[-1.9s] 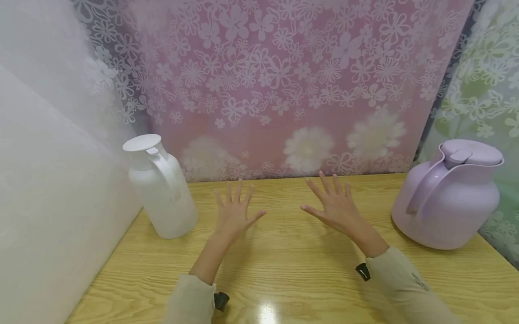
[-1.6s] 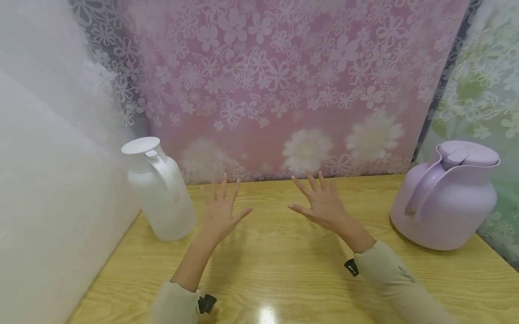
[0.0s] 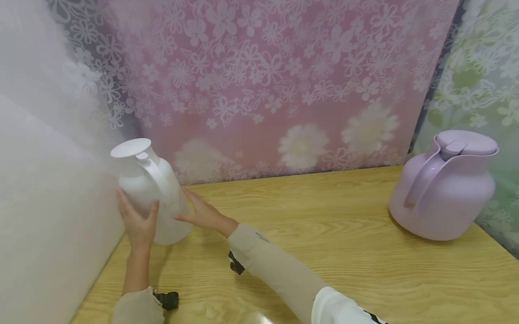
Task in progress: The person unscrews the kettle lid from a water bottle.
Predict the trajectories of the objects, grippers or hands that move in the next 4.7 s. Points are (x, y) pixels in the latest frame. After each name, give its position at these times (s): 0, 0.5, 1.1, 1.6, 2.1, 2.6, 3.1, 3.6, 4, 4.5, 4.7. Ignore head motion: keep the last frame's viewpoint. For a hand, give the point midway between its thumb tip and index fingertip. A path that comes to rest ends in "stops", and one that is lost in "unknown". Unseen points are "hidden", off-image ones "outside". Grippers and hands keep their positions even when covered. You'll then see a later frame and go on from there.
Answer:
white thermos kettle: (154, 198) (154, 197) (152, 196) (154, 198) (156, 191) (167, 187) (182, 182) (200, 179) (216, 181) (233, 187) (236, 190)
white kettle lid: (131, 148) (132, 148) (131, 148) (132, 149) (133, 140) (146, 133) (163, 124) (182, 120) (201, 121) (222, 128) (226, 132)
left hand: (145, 195) (147, 195) (147, 199) (150, 200) (153, 195) (162, 191) (176, 186) (193, 185) (208, 186) (225, 190) (228, 193)
right hand: (184, 200) (179, 195) (178, 193) (180, 192) (184, 188) (196, 186) (211, 184) (229, 183) (244, 187) (259, 194) (263, 197)

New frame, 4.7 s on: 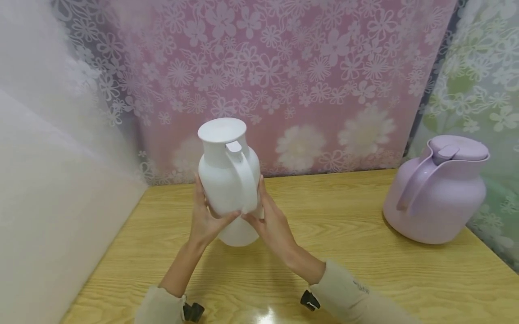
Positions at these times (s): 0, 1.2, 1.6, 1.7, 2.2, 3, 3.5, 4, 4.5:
white thermos kettle: (231, 189) (239, 204) (240, 206) (239, 206) stops
white kettle lid: (222, 131) (233, 150) (234, 152) (233, 153) (234, 156) stops
left hand: (223, 191) (230, 207) (231, 208) (230, 208) stops
right hand: (258, 197) (264, 213) (264, 216) (264, 216) (264, 218) (263, 220) (263, 219) (276, 209) (259, 200)

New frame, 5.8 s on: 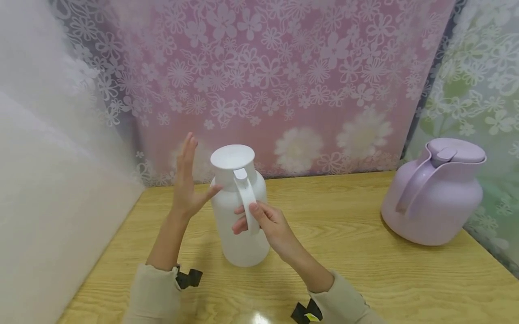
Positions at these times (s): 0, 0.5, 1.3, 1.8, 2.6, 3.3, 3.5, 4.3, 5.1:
left hand: (215, 162) (262, 156) (262, 168) (263, 167) (267, 163) (271, 147) (273, 151) (257, 161) (260, 153)

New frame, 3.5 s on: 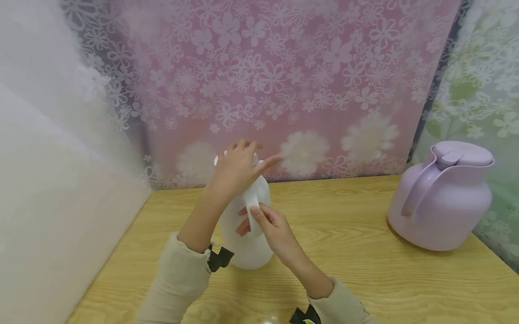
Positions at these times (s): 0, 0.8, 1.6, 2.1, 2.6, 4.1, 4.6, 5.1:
left hand: (275, 154) (260, 164) (263, 156) (266, 158) (264, 163) (263, 163) (264, 158) (262, 155)

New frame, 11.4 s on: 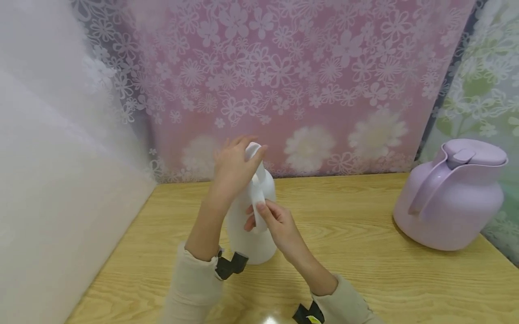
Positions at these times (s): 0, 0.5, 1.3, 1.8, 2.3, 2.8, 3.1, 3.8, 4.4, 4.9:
white kettle lid: (243, 153) (244, 153) (242, 152) (243, 152) (244, 154) (243, 155) (243, 154) (231, 142) (203, 146) (188, 157)
left hand: (268, 141) (268, 152) (265, 144) (262, 140) (252, 143) (247, 152) (248, 152) (236, 139) (208, 143) (194, 154)

